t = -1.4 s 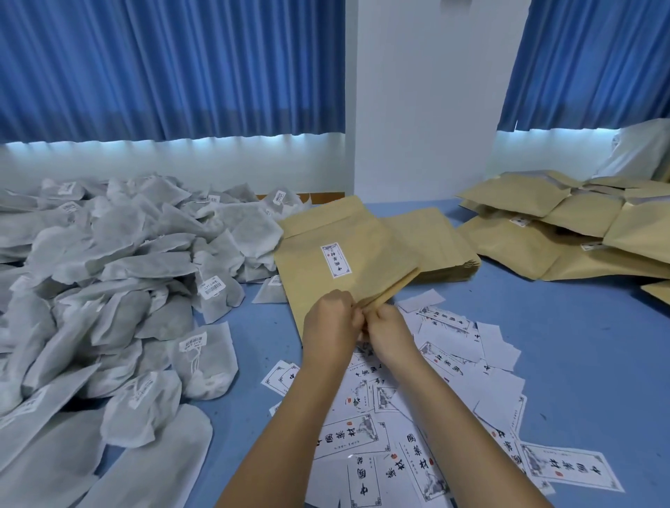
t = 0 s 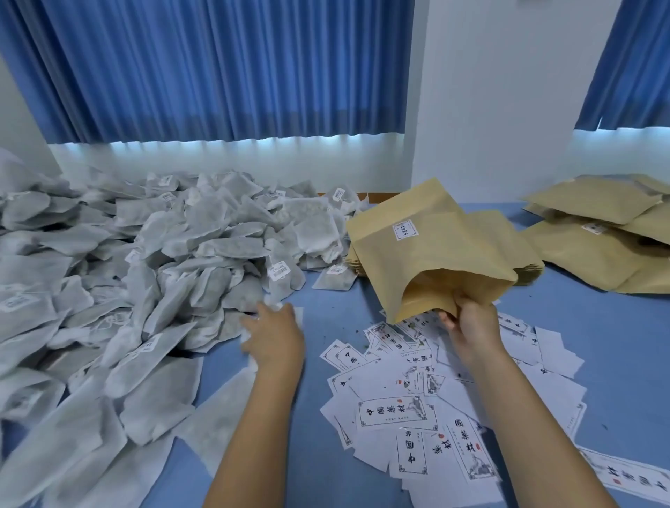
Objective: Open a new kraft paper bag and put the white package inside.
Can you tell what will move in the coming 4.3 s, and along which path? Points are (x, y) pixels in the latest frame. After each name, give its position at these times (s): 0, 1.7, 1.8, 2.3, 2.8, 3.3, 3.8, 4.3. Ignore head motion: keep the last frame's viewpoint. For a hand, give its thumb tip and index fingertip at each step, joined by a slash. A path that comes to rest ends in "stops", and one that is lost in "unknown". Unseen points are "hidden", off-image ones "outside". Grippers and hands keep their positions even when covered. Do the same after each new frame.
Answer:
kraft paper bag with white sticker: (424, 253) (405, 254) (406, 257) (413, 259) (405, 261) (438, 258) (432, 260) (433, 263)
first bunch of white sachets: (272, 327) (433, 284) (430, 282) (414, 274) (420, 270) (426, 266) stops
second bunch of white sachets: (316, 230) (316, 230) (316, 230) (316, 230) (316, 230) (316, 230) (329, 241) (304, 258)
left hand: (291, 330)/(289, 314) (435, 258)/(413, 257) (420, 246)/(400, 233) (423, 252)/(412, 251) (412, 273)/(404, 265) (373, 220)/(377, 215) (316, 236)/(308, 237) (303, 263)/(296, 245)
right hand: (452, 292)/(454, 285) (423, 303)/(414, 300) (423, 300)/(414, 294) (426, 296)/(417, 293) (421, 297)/(413, 291) (443, 288)/(432, 286) stops

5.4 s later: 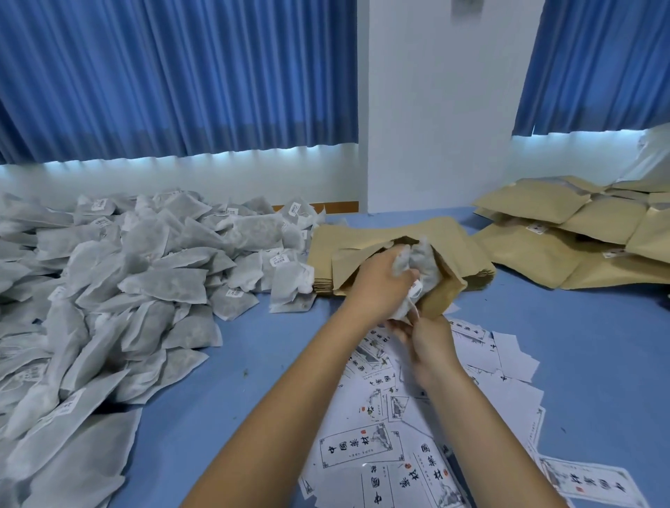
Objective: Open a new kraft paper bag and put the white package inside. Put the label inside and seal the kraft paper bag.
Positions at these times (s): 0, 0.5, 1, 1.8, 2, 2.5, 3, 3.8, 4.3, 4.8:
kraft paper bag with white sticker: (393, 272) (391, 263) (391, 274) (384, 269) (378, 271) (381, 275) (381, 281) (362, 283) (378, 280) (399, 283)
second bunch of white sachets: (416, 274) (405, 280) (398, 285) hidden hidden hidden hidden hidden hidden hidden
left hand: (411, 270)/(414, 265) (404, 290)/(407, 289) (354, 402)/(372, 376) (390, 286)/(394, 283) (388, 295)/(384, 283) (373, 311)/(394, 280) (398, 315)/(407, 338) (356, 307)/(349, 302) (346, 308)/(346, 312) (360, 312)/(371, 338)
right hand: (409, 299)/(395, 294) (407, 312)/(402, 302) (405, 315)/(404, 303) (395, 317)/(389, 302) (389, 322)/(385, 307) (382, 324)/(378, 306) (403, 302)/(387, 303) (412, 313)/(417, 316) (416, 304)/(422, 309) (371, 320)/(374, 318)

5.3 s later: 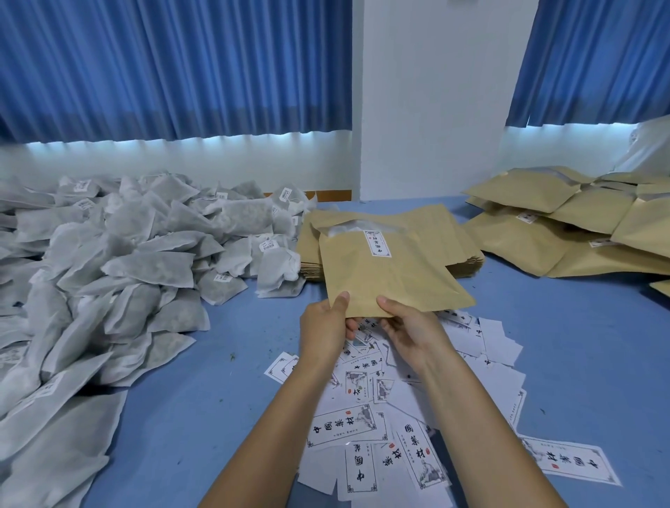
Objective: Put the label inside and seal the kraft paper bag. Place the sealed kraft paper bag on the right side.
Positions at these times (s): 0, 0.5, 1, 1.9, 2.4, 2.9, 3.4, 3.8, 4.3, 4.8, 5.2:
kraft paper bag with white sticker: (385, 267) (381, 267) (380, 265) (377, 268) (368, 268) (496, 243) (638, 191) (621, 188) stops
left hand: (342, 293)/(354, 318) (337, 291)/(351, 314) (341, 291)/(355, 315) (336, 292)/(349, 315) (332, 292)/(327, 290) (462, 284)/(444, 256) (647, 199)/(579, 191) (545, 261)/(532, 250) (348, 265)/(350, 261) (173, 271)/(149, 267) (250, 276)/(245, 267)
right hand: (375, 300)/(383, 290) (384, 296)/(395, 287) (395, 293)/(405, 289) (427, 289)/(435, 293) (439, 316)/(425, 308) (606, 329)/(580, 320) outside (529, 269)/(512, 264) (344, 274)/(336, 274) (254, 308)/(271, 259) (250, 300)/(265, 271)

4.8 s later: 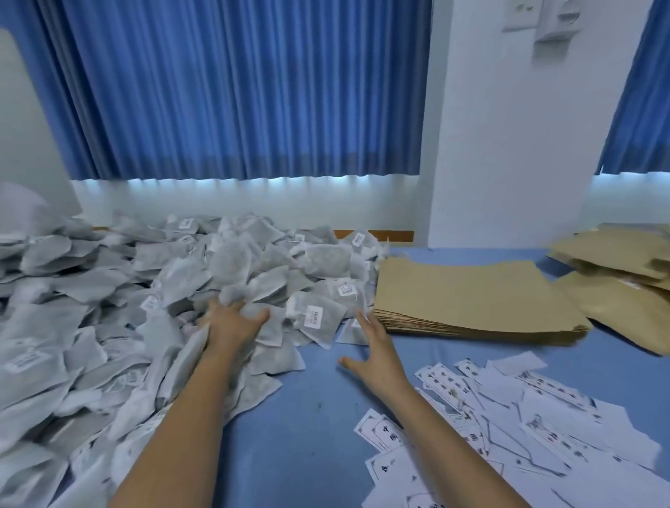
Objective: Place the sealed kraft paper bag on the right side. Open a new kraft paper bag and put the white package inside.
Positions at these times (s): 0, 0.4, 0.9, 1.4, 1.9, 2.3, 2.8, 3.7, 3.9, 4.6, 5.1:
plain kraft paper bag: (476, 295) (476, 295) (473, 294) (477, 303) (482, 324) (506, 335) (480, 308) (484, 333) (483, 326) (481, 326) (484, 321)
left hand: (265, 310)/(241, 303) (340, 324)/(332, 313) (385, 342)/(370, 315) (427, 351)/(420, 317) (459, 372)/(478, 352) (476, 356)/(458, 382) (425, 359)/(450, 330) (477, 409)/(475, 386) (477, 408)/(475, 385) (462, 387)/(468, 367) (472, 380)/(475, 363)
right hand: (338, 356)/(357, 307) (337, 348)/(350, 319) (535, 328)/(553, 330) (536, 339)/(548, 343) (494, 370)/(477, 366) (493, 364)/(477, 358) (555, 318)/(523, 331) (482, 384)/(477, 378) (478, 388)/(470, 382) (483, 388)/(470, 378) (483, 379)/(477, 381)

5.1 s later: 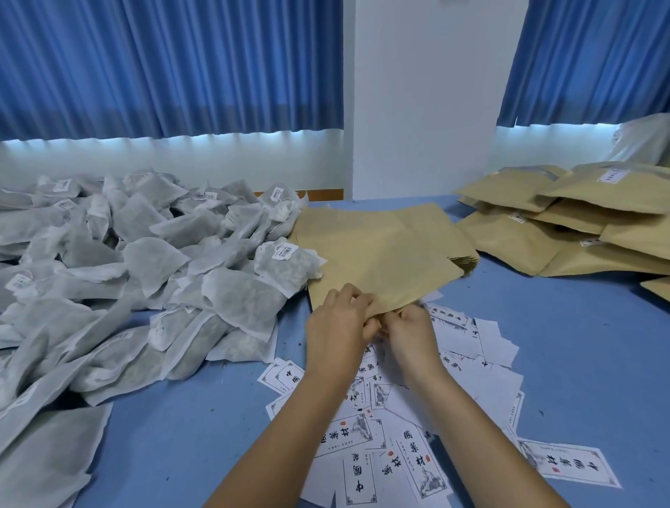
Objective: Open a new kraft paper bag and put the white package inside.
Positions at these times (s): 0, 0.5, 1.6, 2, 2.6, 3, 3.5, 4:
plain kraft paper bag: (377, 260) (375, 259) (414, 246) (418, 249) (416, 248) (420, 249) (421, 250) (449, 250)
third bunch of white sachets: (288, 265) (288, 265) (288, 265) (310, 278) (304, 267) (325, 286) (302, 276) (341, 280)
left hand: (369, 316)/(372, 300) (351, 300)/(350, 304) (275, 310)/(262, 282) (346, 294)/(318, 251) (305, 267)/(291, 247) (341, 287)/(326, 272) (310, 283)/(293, 259) (354, 297)/(343, 257)
right hand: (380, 314)/(372, 316) (383, 317)/(379, 332) (429, 301)/(436, 291) (428, 292)/(425, 284) (426, 284)/(419, 277) (422, 280)/(419, 271) (425, 282)/(422, 274) (435, 279)/(432, 272)

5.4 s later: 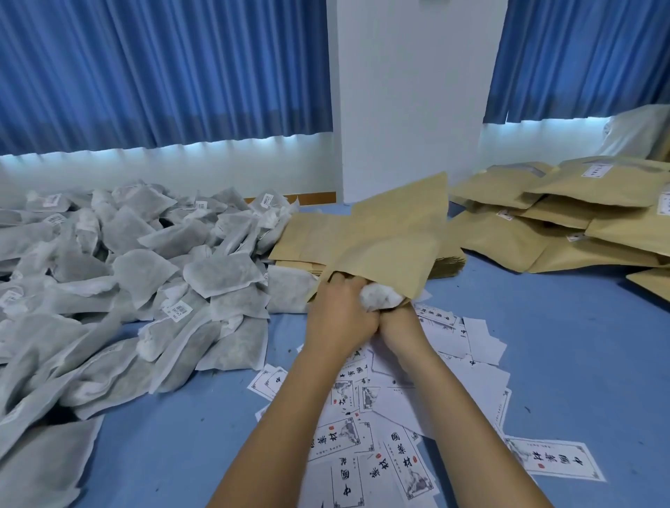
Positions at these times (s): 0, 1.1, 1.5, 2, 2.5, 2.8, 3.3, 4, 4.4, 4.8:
plain kraft paper bag: (389, 241) (382, 245) (374, 247) (370, 251) (372, 242) (356, 255) (390, 252) (387, 254) (377, 249) (366, 249)
third bunch of white sachets: (379, 296) (382, 252) (371, 251) (367, 257) hidden hidden hidden hidden hidden hidden
fourth bunch of white sachets: (234, 347) (234, 347) (241, 337) (313, 324) (397, 264) (394, 259) (388, 252) (389, 257) hidden hidden
white printed paper label: hidden hidden hidden hidden hidden hidden (387, 357) (399, 319) (401, 266) (385, 253)
left hand: (366, 301)/(361, 291) (310, 303)/(293, 279) (290, 331)/(248, 312) (347, 328)/(347, 300) (380, 270)/(367, 260) (352, 261)/(348, 240) (387, 366)/(391, 349) (378, 328)/(381, 339) (388, 271)/(394, 243) (362, 268)/(367, 257)
right hand: (375, 305)/(364, 301) (400, 278)/(396, 278) (384, 277)/(387, 285) (376, 285)/(373, 284) (377, 300)/(370, 291) (366, 316)/(359, 283) (408, 295)/(404, 283) (405, 297)/(405, 298) (390, 309)/(386, 294) (376, 310)/(372, 299)

